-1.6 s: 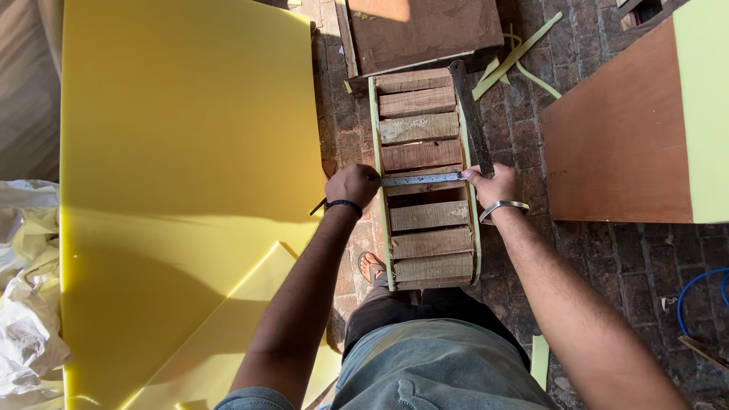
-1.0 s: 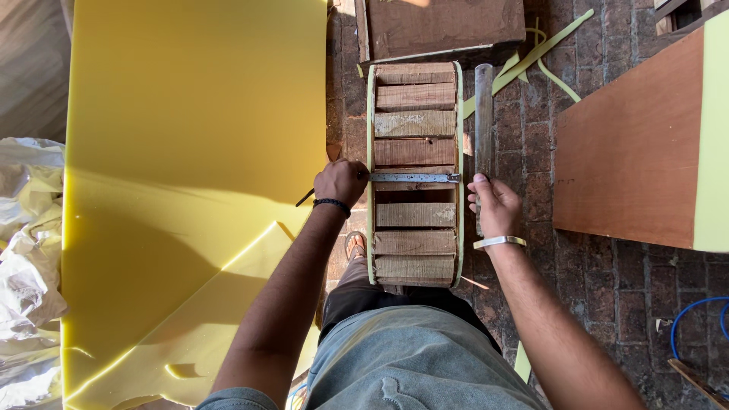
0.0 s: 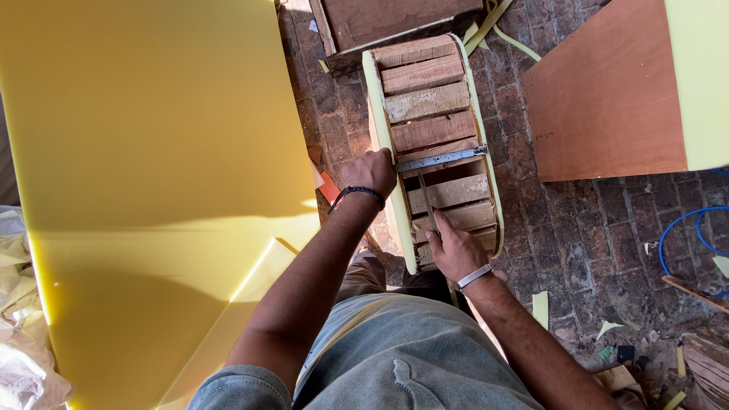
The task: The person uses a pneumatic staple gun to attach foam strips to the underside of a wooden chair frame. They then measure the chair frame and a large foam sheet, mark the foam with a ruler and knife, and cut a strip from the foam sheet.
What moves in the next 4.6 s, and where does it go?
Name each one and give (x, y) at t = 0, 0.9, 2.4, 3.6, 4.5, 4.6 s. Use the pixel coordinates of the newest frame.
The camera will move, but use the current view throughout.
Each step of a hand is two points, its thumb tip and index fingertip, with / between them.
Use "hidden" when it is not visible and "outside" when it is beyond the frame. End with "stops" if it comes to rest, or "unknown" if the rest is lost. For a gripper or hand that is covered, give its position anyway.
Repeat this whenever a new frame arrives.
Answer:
small metal tape measure: (406, 166) (404, 164) (375, 216) outside outside outside
long flat steel ruler-like blade: (437, 233) (433, 227) (436, 144) outside outside outside
left hand: (381, 164)/(381, 170) (382, 161)/(383, 166) (366, 227)/(363, 226) outside outside outside
right hand: (428, 232)/(439, 208) (427, 228)/(432, 207) (421, 156)/(423, 141) outside outside outside

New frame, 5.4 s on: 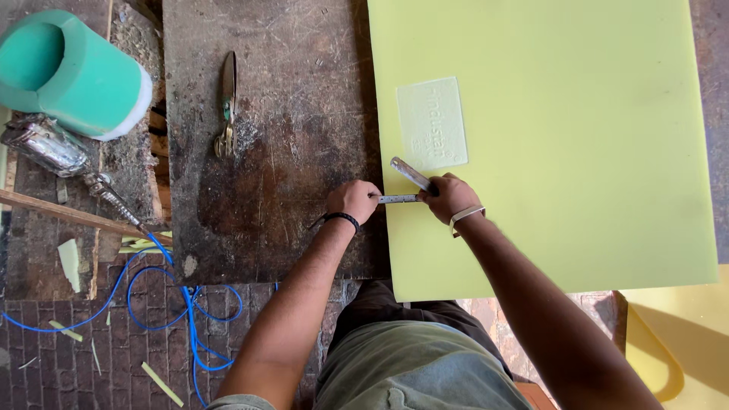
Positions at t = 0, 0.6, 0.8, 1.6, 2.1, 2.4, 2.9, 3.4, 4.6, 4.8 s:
small metal tape measure: (383, 199) (381, 198) (381, 198) (392, 202) (396, 204) (396, 205) (395, 201) (379, 51) (380, 57) (380, 57)
long flat steel ruler-like blade: (434, 190) (430, 195) (431, 196) (444, 263) (432, 265) (432, 263) (443, 291) (427, 147) (419, 116) (420, 124)
left hand: (376, 197)/(378, 196) (376, 198)/(376, 196) (376, 197)/(376, 196) (382, 201)/(388, 201) (385, 203)/(390, 203) (386, 202)/(391, 203) (388, 196)/(391, 195) (369, 53)/(374, 52) stops
right hand: (418, 195)/(427, 191) (402, 192)/(411, 189) (402, 191)/(412, 190) (436, 238)/(449, 218) (427, 239)/(432, 214) (430, 241)/(433, 217) (434, 253)/(441, 232) (418, 121)/(432, 97) (418, 88)/(417, 64) (417, 93)/(416, 70)

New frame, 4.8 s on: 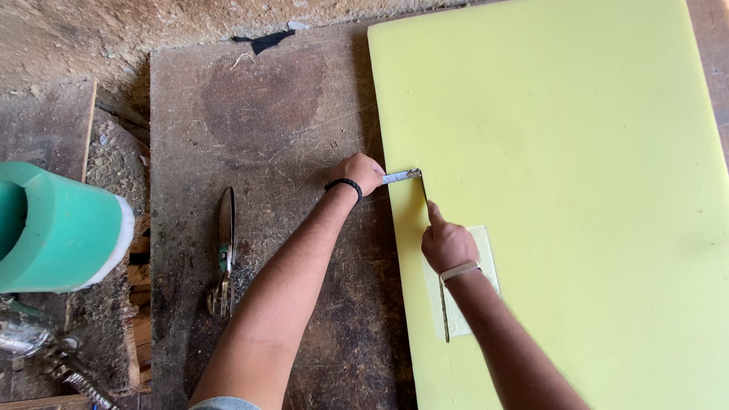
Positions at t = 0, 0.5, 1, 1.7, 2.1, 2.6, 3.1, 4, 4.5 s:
small metal tape measure: (388, 178) (414, 165) (413, 166) (412, 167) (413, 167) (414, 166) (414, 165) (447, 345) (439, 333)
long flat steel ruler-like blade: (436, 254) (458, 274) (456, 275) (456, 274) (456, 272) (462, 225) (464, 241) outside outside
left hand: (380, 179)/(383, 177) (400, 166)/(402, 165) (399, 165)/(401, 167) (397, 164)/(401, 166) (399, 165)/(401, 166) (401, 163)/(402, 167) (399, 160)/(401, 164) (435, 342)/(435, 345) (427, 330)/(429, 330)
right hand: (432, 221)/(428, 195) (451, 250)/(458, 221) (449, 251)/(456, 224) (448, 249)/(454, 222) (448, 246)/(454, 218) (458, 202)/(456, 173) (462, 207)/(456, 182) (520, 400)/(529, 365) outside/(511, 377)

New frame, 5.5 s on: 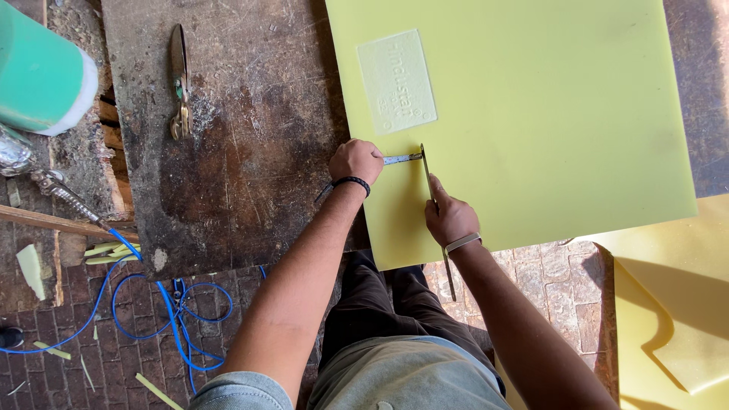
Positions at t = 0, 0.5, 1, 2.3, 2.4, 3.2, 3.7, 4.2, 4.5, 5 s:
small metal tape measure: (388, 161) (391, 161) (394, 162) (415, 150) (416, 150) (418, 150) (419, 151) (442, 139) stops
long flat steel ruler-like blade: (439, 222) (436, 230) (444, 240) (472, 233) (472, 233) (466, 216) (463, 216) (490, 233) stops
left hand: (376, 158)/(379, 159) (376, 159)/(380, 163) (388, 158)/(390, 159) (402, 146)/(404, 148) (402, 146)/(405, 149) (404, 147)/(406, 150) (403, 147)/(407, 151) (428, 138)/(429, 137) stops
right hand: (428, 197)/(429, 166) (429, 201)/(428, 173) (439, 215)/(437, 187) (462, 209)/(466, 177) (462, 208)/(467, 177) (459, 185)/(458, 154) (460, 191)/(458, 165) (486, 210)/(494, 181) (488, 204)/(497, 177) (485, 203)/(495, 176)

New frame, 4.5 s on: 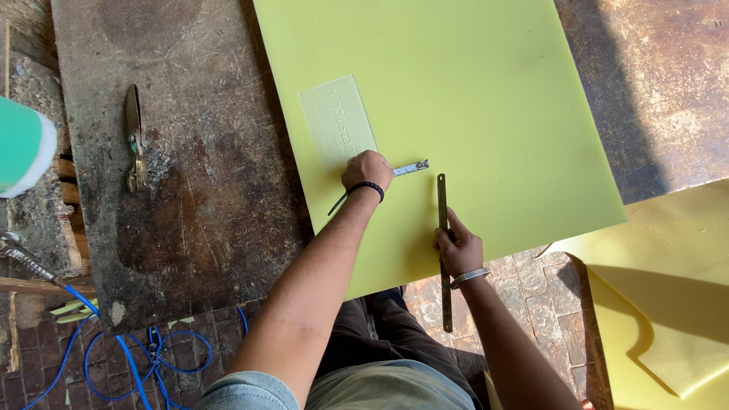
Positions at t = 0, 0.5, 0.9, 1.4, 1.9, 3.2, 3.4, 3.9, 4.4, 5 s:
small metal tape measure: (399, 171) (395, 171) (393, 172) (394, 172) (394, 173) (329, 43) stops
long flat steel ruler-like blade: (444, 253) (442, 252) (440, 239) (445, 235) (447, 240) (404, 181) (404, 179) (381, 101) (376, 93) (377, 101)
left hand: (384, 168)/(384, 171) (380, 166)/(381, 170) (381, 168)/(382, 171) (381, 167)/(383, 171) (381, 168)/(383, 171) (314, 40)/(318, 44) stops
right hand: (439, 229)/(445, 202) (435, 228)/(442, 201) (433, 215)/(435, 188) (437, 204)/(433, 178) (441, 214)/(437, 191) (400, 162)/(409, 141) (398, 160)/(406, 139) (373, 82)/(375, 55) (369, 74)/(367, 52) (373, 76)/(370, 57)

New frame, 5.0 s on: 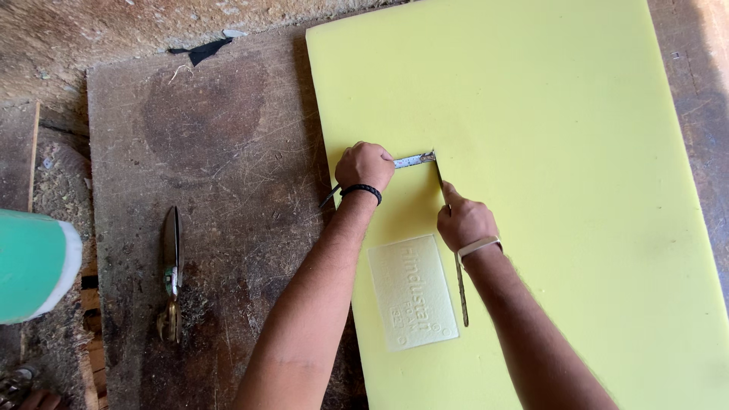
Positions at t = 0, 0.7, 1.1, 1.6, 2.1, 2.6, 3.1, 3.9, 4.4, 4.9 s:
small metal tape measure: (400, 163) (433, 153) (434, 153) (433, 152) (434, 151) (434, 151) (430, 149) (258, 335) (289, 355) (289, 355)
long flat steel ruler-like blade: (452, 239) (468, 259) (467, 259) (473, 248) (486, 217) (487, 229) (504, 266) (406, 260) (417, 279) (500, 341)
left hand: (383, 162)/(389, 166) (410, 151)/(417, 154) (411, 150)/(417, 154) (413, 150)/(418, 154) (413, 150)/(418, 154) (413, 150)/(418, 156) (413, 152)/(414, 155) (316, 300)/(296, 284) (245, 357)/(233, 341) (230, 370)/(221, 354)
right hand: (450, 211)/(447, 185) (462, 235)/(471, 207) (461, 235)/(470, 207) (469, 221)/(477, 192) (481, 190)/(480, 160) (483, 192)/(477, 166) (502, 245)/(508, 223) (397, 308)/(392, 300) (408, 316)/(402, 312) (458, 352)/(454, 352)

